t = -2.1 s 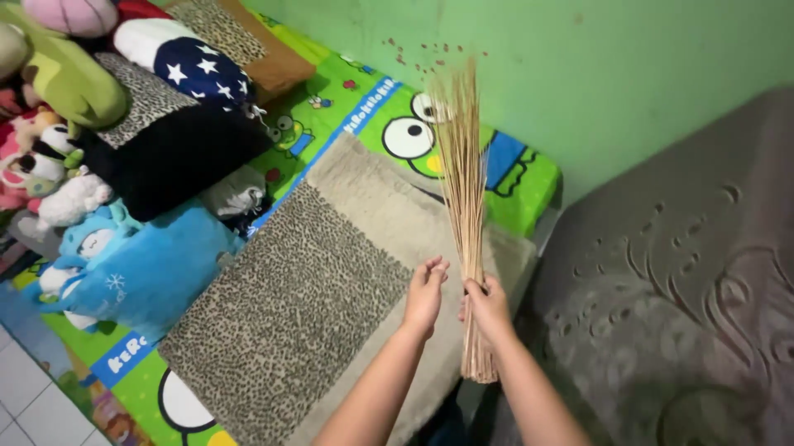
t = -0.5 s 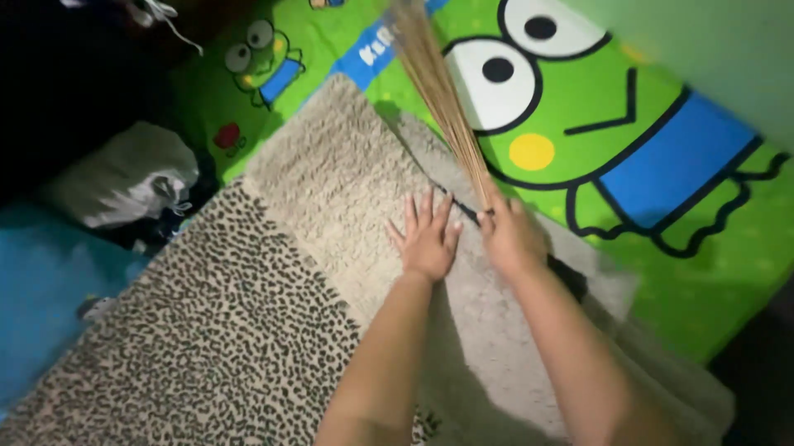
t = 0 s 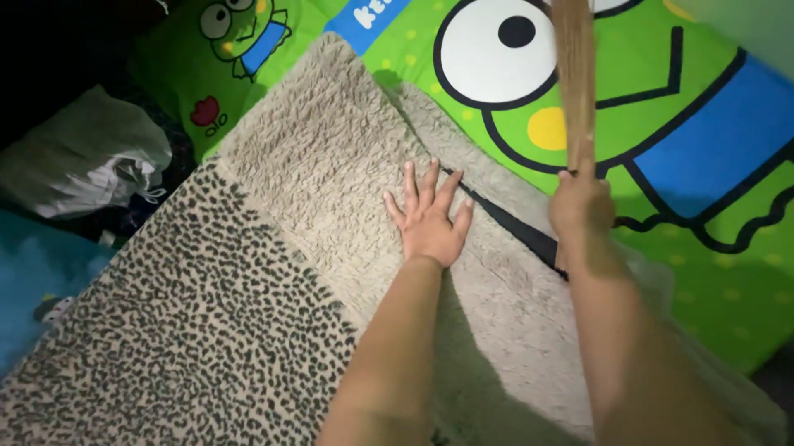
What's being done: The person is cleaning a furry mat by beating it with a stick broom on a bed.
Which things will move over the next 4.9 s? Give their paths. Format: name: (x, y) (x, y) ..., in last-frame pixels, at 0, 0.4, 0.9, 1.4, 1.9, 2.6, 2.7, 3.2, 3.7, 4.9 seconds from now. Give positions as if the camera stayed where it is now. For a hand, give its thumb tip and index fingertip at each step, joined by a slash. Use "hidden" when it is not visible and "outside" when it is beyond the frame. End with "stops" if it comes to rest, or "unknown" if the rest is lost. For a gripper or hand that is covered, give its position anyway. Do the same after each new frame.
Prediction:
stick broom: (578, 99) (441, 110) (508, 90) (537, 94) (470, 118) (537, 159) (602, 154) (557, 203) (615, 195) (495, 126)
left hand: (470, 205)/(459, 173) (468, 215)/(455, 177) (463, 216)/(450, 179) (454, 219)/(444, 179) (451, 219)/(442, 177) (465, 215)/(455, 187) (488, 234)/(471, 201) (543, 300)/(537, 259) (532, 297)/(533, 258) (482, 237)/(474, 194)
right hand: (557, 175)/(582, 138) (498, 177)/(491, 139) (516, 161)/(524, 125) (522, 165)/(537, 131) (535, 202)/(528, 167) (612, 253)/(601, 219) (638, 264)/(644, 234) (640, 301)/(636, 307) (655, 316)/(652, 283) (541, 209)/(538, 176)

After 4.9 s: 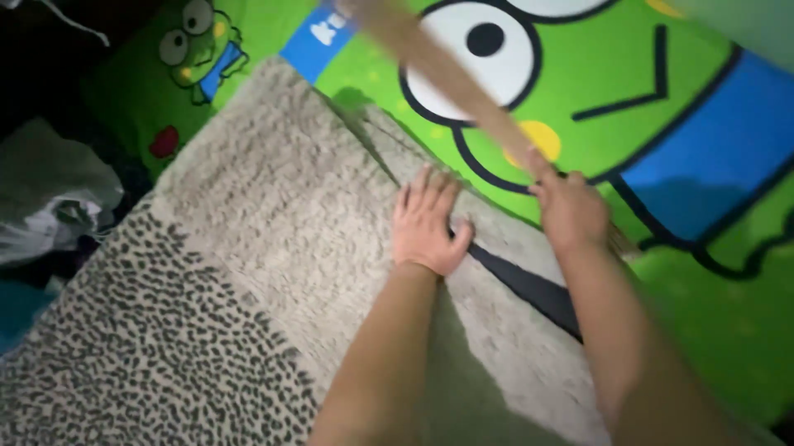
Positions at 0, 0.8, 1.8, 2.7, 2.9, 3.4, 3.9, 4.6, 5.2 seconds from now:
stick broom: (478, 105) (474, 5) (584, 66) (613, 213) (735, 220) (677, 279) outside (767, 418) outside
left hand: (470, 224)/(458, 180) (456, 202)/(445, 170) (446, 182)/(437, 150) (629, 419)/(596, 336) (641, 434)/(600, 343) (618, 432)/(586, 338) (603, 425)/(575, 335) outside/(492, 373) outside/(416, 440)
right hand: (534, 190)/(529, 154) (480, 83)/(494, 42) (580, 140)/(600, 91) (693, 348)/(666, 282) (746, 354)/(771, 292) (770, 411)/(765, 340) outside outside outside

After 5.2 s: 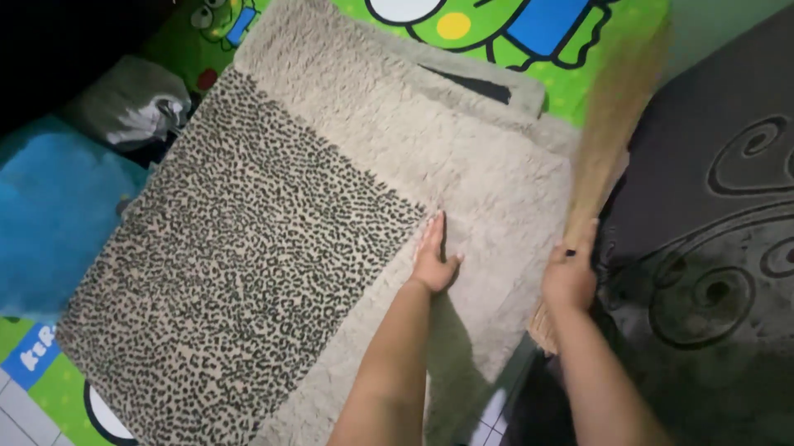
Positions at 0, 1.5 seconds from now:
stick broom: (594, 180) (428, 160)
left hand: (460, 257)/(438, 213) (390, 282)/(364, 223)
right hand: (559, 244)/(597, 220) (470, 248)/(486, 215)

